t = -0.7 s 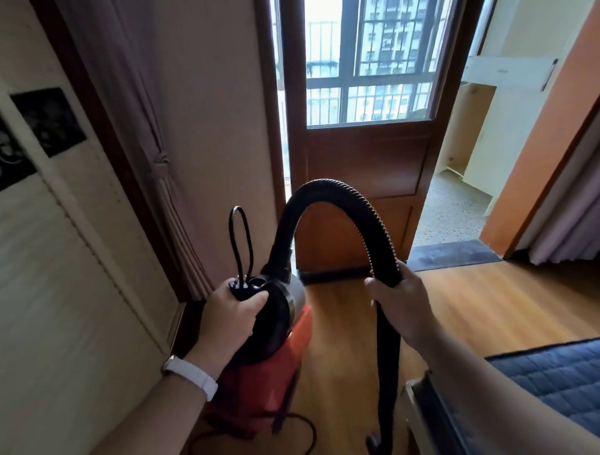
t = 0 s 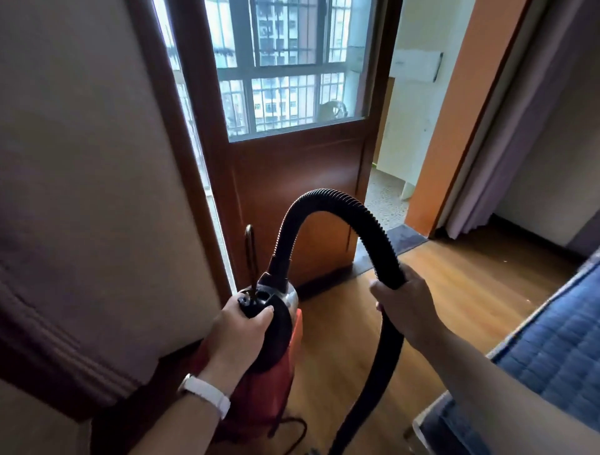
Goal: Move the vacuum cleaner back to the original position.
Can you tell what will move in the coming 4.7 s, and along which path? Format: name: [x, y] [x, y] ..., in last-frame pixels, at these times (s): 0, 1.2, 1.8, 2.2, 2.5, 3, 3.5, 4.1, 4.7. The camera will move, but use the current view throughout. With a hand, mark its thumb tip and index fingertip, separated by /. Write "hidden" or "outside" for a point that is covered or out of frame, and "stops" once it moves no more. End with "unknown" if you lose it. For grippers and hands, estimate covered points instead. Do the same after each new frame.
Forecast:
red and black vacuum cleaner with hose: [261, 358] [387, 195] [407, 163] [436, 156] [456, 146] [481, 139] [516, 136] [569, 142] [579, 154]
left hand: [269, 304]/[259, 307] [392, 178]/[388, 176] [419, 155]/[418, 152] [445, 148]/[442, 148] [464, 138]/[460, 138] [491, 135]/[488, 136] [528, 133]/[526, 132] [576, 138]/[570, 139] [585, 154]/[582, 153]
right hand: [375, 290]/[382, 287] [446, 175]/[450, 173] [471, 153]/[473, 152] [494, 144]/[496, 144] [512, 138]/[513, 137] [541, 129]/[543, 126] [579, 131]/[582, 129] outside outside

